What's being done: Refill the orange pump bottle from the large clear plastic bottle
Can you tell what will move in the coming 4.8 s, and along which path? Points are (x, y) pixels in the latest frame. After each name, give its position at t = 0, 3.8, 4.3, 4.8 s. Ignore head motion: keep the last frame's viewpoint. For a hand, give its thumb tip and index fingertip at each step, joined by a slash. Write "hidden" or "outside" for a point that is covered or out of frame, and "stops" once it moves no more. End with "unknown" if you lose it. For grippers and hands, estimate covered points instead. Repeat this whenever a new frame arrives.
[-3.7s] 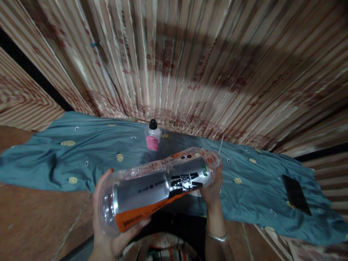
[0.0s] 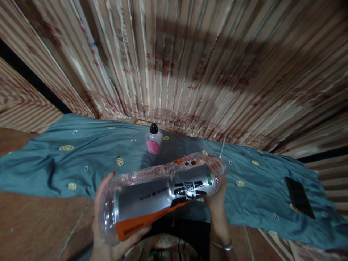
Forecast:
large clear plastic bottle with silver and orange label: (162, 196) hidden hidden (157, 188)

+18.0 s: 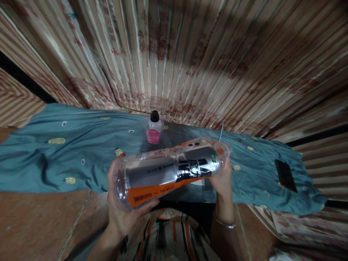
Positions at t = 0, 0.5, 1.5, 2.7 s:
left hand: (154, 191)/(120, 156) (154, 193)/(121, 157) (156, 194)/(120, 157) (159, 197)/(117, 155)

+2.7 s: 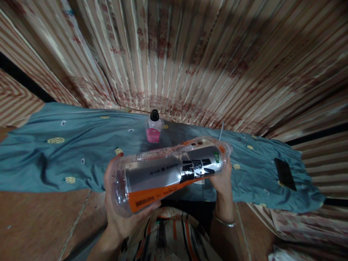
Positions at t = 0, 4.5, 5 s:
right hand: (203, 160)/(212, 145) (192, 156)/(209, 135) (192, 157)/(210, 136)

